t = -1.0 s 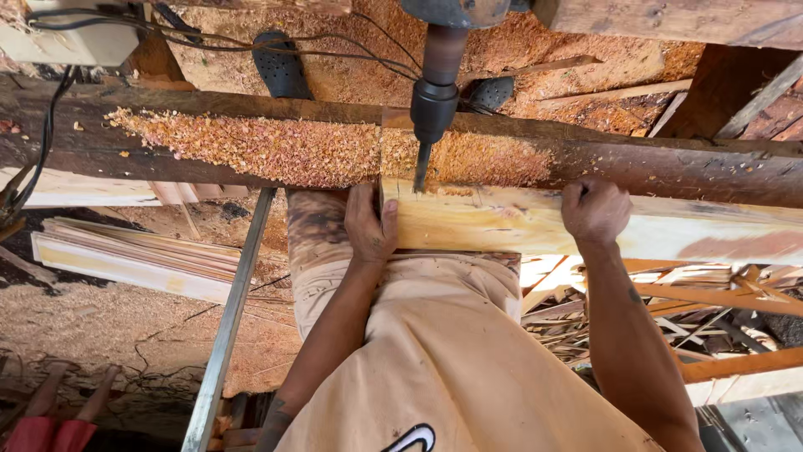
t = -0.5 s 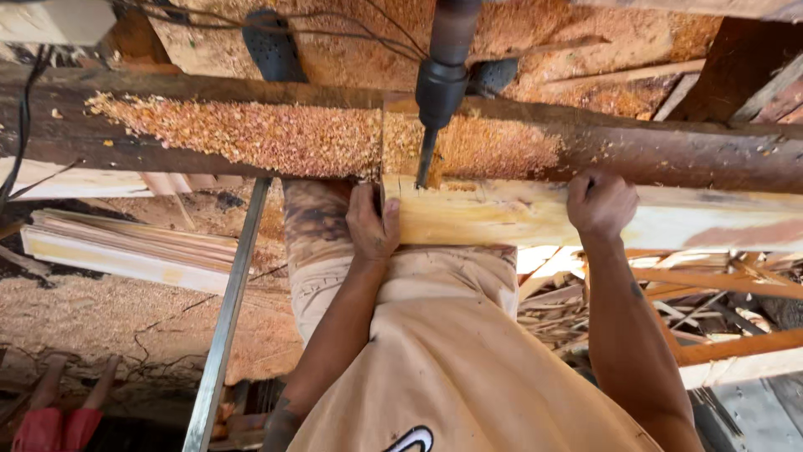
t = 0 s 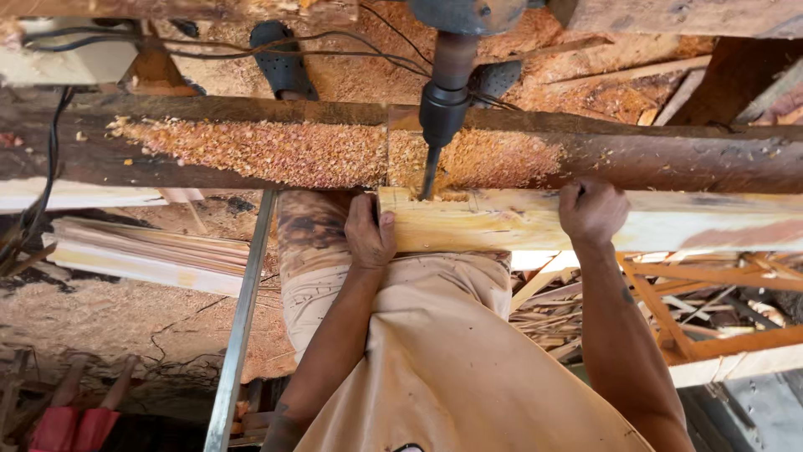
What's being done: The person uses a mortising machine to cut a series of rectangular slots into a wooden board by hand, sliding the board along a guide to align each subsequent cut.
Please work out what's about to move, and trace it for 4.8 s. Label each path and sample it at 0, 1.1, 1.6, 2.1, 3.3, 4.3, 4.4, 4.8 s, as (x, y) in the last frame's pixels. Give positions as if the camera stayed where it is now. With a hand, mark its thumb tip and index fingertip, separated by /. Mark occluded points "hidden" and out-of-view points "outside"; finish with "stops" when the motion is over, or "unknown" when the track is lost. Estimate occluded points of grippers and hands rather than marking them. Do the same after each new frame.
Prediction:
long pale wooden board: (600, 221) (582, 222) (600, 226) (591, 227) (573, 211) (578, 229) (574, 231) (586, 233)
left hand: (390, 211)/(378, 200) (358, 213)/(355, 195) (401, 212)/(384, 193) (411, 204)/(401, 201) (396, 196)/(383, 188) (375, 198)/(367, 185) (369, 203)/(360, 185) (410, 218)/(388, 192)
right hand: (582, 186)/(578, 205) (545, 184)/(546, 199) (582, 190)/(578, 198) (724, 252)/(699, 245) (724, 247)/(700, 199) (705, 264)/(681, 221) (699, 274)/(685, 224) (738, 252)/(699, 205)

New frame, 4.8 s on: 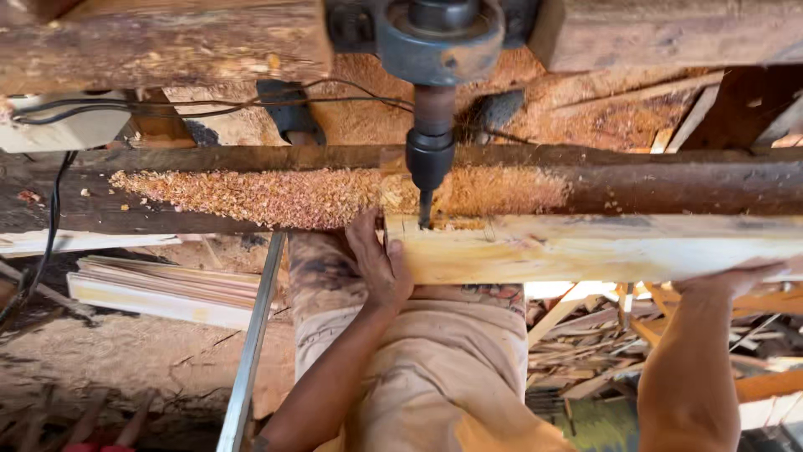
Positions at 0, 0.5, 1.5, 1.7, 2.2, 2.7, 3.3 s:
long pale wooden board: (600, 249) (579, 244) (586, 234) (590, 237) (600, 245) (620, 233) (537, 254)
left hand: (391, 238)/(372, 210) (345, 232)/(345, 214) (395, 226)/(383, 206) (371, 218)/(356, 198) (345, 187)/(342, 178) (356, 199)/(354, 198) (246, 265)/(250, 255)
right hand: (791, 267)/(741, 212) (763, 270)/(719, 224) (777, 253)/(741, 197) (770, 260)/(744, 202) (654, 255)/(627, 222) (657, 240)/(625, 218) (647, 242)/(627, 191)

